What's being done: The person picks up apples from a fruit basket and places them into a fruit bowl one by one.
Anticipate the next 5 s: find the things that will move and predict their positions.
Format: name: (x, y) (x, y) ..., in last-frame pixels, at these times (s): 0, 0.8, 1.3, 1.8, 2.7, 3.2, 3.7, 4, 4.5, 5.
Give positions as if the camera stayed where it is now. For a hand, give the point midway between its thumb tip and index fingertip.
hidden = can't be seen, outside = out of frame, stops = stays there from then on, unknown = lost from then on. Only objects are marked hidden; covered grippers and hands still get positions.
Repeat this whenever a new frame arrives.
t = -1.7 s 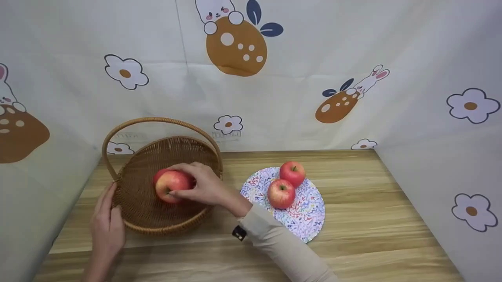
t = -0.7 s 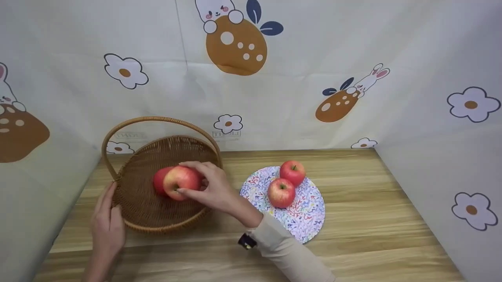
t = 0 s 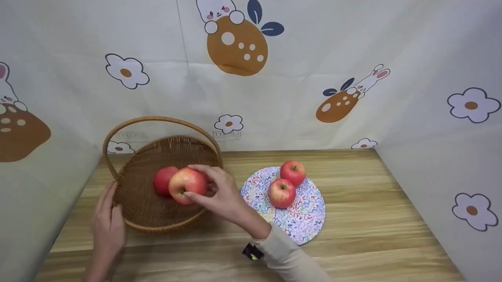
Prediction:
red and yellow apple: (188, 186) (195, 188) (199, 189) (209, 189) (228, 187) (240, 187) (250, 187) (256, 187) (265, 188) (274, 189)
right hand: (183, 183) (192, 185) (196, 185) (207, 185) (227, 184) (239, 183) (249, 183) (256, 183) (267, 184) (275, 185)

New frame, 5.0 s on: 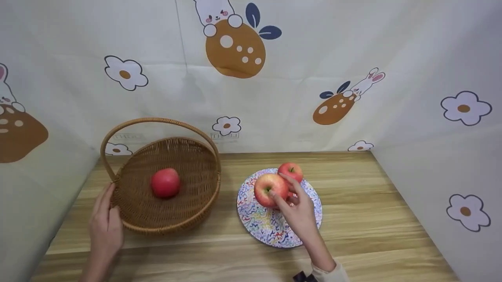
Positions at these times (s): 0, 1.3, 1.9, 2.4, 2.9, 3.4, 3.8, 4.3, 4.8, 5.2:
red and yellow apple: (271, 190) (300, 186) (307, 187) (308, 188) (307, 191) stops
right hand: (273, 187) (303, 183) (311, 183) (312, 184) (313, 186) stops

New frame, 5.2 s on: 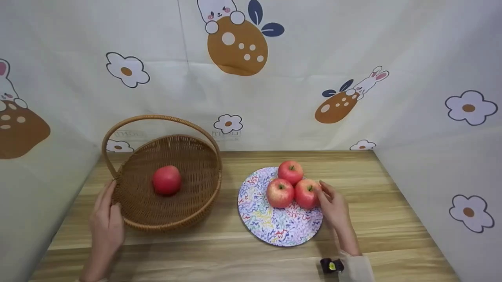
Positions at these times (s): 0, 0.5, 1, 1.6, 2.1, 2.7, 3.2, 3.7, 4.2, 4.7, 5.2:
right hand: (316, 187) (318, 185) (316, 182) (308, 182) (299, 184) (280, 187) (266, 189) (249, 188) (236, 186) (223, 186) (207, 184)

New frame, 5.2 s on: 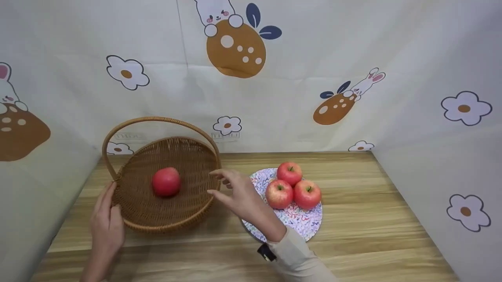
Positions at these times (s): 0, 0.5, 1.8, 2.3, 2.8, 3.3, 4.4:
right hand: (206, 185) (197, 184) (177, 181) (171, 180) (167, 180) (163, 178) (159, 182)

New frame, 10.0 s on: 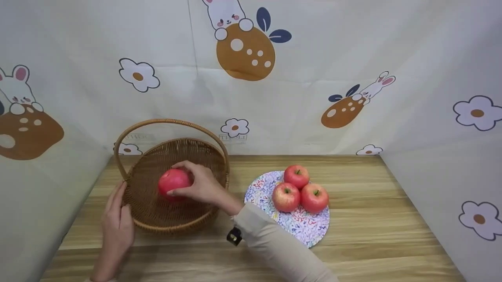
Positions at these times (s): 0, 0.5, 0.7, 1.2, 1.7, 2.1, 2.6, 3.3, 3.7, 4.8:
deep red apple: (175, 185) (176, 186) (177, 185) (179, 186) (181, 187) (182, 188) (187, 189) (194, 192) (200, 195) (216, 198)
right hand: (167, 183) (168, 184) (169, 184) (171, 185) (173, 187) (176, 188) (181, 190) (190, 192) (196, 196) (214, 199)

